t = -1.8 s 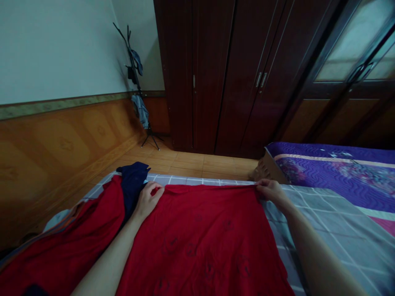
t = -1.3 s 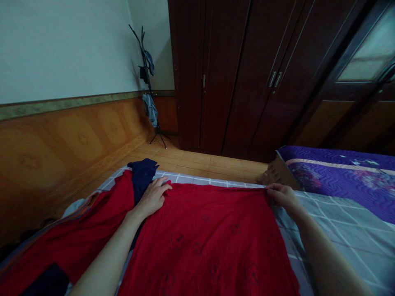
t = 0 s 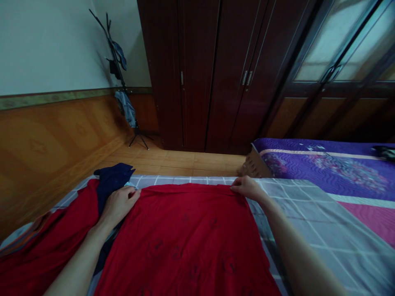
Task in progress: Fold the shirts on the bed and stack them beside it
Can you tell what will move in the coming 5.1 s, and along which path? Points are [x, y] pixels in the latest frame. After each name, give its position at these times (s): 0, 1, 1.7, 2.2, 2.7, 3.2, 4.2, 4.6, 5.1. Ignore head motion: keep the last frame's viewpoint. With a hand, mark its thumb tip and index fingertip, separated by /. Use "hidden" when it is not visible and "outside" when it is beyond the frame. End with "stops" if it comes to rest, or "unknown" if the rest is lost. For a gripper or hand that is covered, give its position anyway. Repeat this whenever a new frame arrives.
red T-shirt with cartoon eyes: [188, 251] [188, 243] [188, 241] [193, 245] [189, 264] stops
left hand: [139, 190]/[133, 200] [149, 179]/[147, 178] [148, 187]/[145, 188] [143, 182]/[142, 181] [183, 199]/[187, 188] [167, 186]/[162, 175] [172, 228]/[171, 207] [137, 287]/[143, 247] outside
right hand: [231, 188]/[233, 189] [247, 191]/[237, 176] [237, 179]/[239, 182] [240, 180]/[239, 180] [200, 205]/[197, 189] [212, 189]/[217, 178] [214, 220]/[220, 201] [251, 282]/[254, 247] outside

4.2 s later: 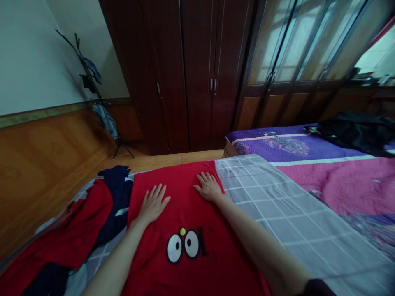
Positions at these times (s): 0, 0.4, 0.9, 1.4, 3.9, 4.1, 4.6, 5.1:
red T-shirt with cartoon eyes: [182, 226] [182, 226] [182, 226] [182, 226] [182, 226] [182, 226] [178, 239] [178, 242]
left hand: [167, 199]/[164, 188] [149, 233]/[148, 214] [176, 268]/[180, 237] [168, 250]/[170, 232] outside outside outside/[262, 290] outside
right hand: [195, 187]/[199, 176] [217, 210]/[219, 195] [196, 250]/[192, 222] [195, 255]/[191, 227] [284, 265]/[277, 256] [270, 261]/[275, 262] [276, 271]/[281, 272] [246, 211]/[247, 215]

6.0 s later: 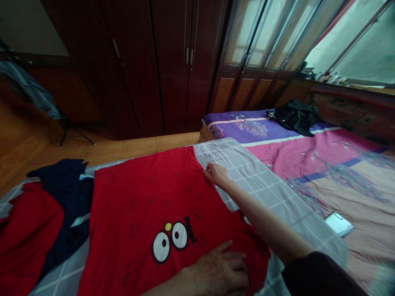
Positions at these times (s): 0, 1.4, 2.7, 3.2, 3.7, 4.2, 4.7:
red T-shirt with cartoon eyes: [160, 224] [159, 228] [159, 228] [161, 229] [159, 235] stops
left hand: outside/[244, 292] [236, 233]/[219, 200] [215, 221]/[226, 222] [232, 237]/[235, 216] [224, 236]/[220, 207] outside outside
right hand: [203, 172]/[207, 171] [242, 283]/[222, 257] [266, 279]/[258, 280] [249, 276]/[244, 282] unknown

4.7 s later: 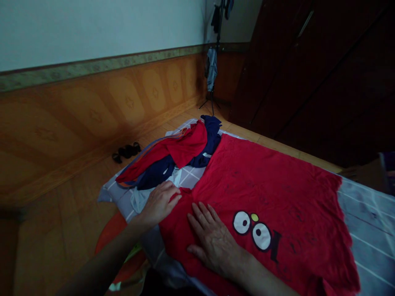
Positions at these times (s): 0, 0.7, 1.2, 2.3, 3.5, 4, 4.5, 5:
left hand: [179, 195]/[180, 197] [191, 200]/[192, 191] [186, 194]/[192, 184] [165, 199]/[167, 197] [160, 204]/[163, 198] [179, 217]/[185, 215] [186, 207]/[185, 199] [179, 196]/[181, 180]
right hand: [191, 249]/[187, 216] [188, 256]/[183, 222] [188, 257]/[182, 223] [183, 283]/[172, 245] [183, 280]/[174, 243] [187, 262]/[181, 228] [193, 252]/[183, 221] [185, 254]/[174, 228]

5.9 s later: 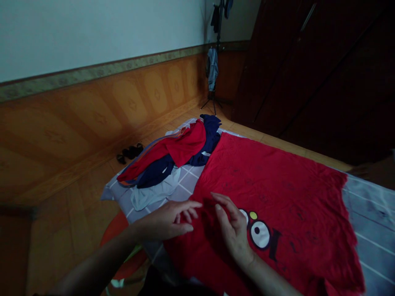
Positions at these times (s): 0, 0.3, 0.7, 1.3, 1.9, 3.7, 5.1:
red T-shirt with cartoon eyes: [264, 215] [264, 215] [262, 216] [262, 215] [261, 214] [247, 221] [251, 228]
left hand: [190, 226]/[202, 206] [180, 212]/[184, 203] [177, 241]/[191, 217] [170, 238]/[177, 232] [170, 222]/[171, 230] unknown
right hand: [218, 205]/[212, 197] [204, 213]/[200, 201] [202, 210]/[195, 201] [206, 227]/[194, 205] [190, 238]/[181, 228] outside outside

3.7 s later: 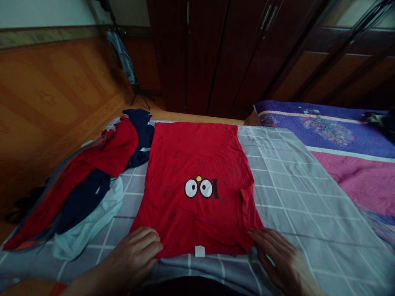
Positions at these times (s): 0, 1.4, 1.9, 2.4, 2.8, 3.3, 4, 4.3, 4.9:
red T-shirt with cartoon eyes: [197, 185] [199, 188] [201, 197] [204, 206] [204, 171] [202, 171] [202, 173] [203, 170] [204, 166]

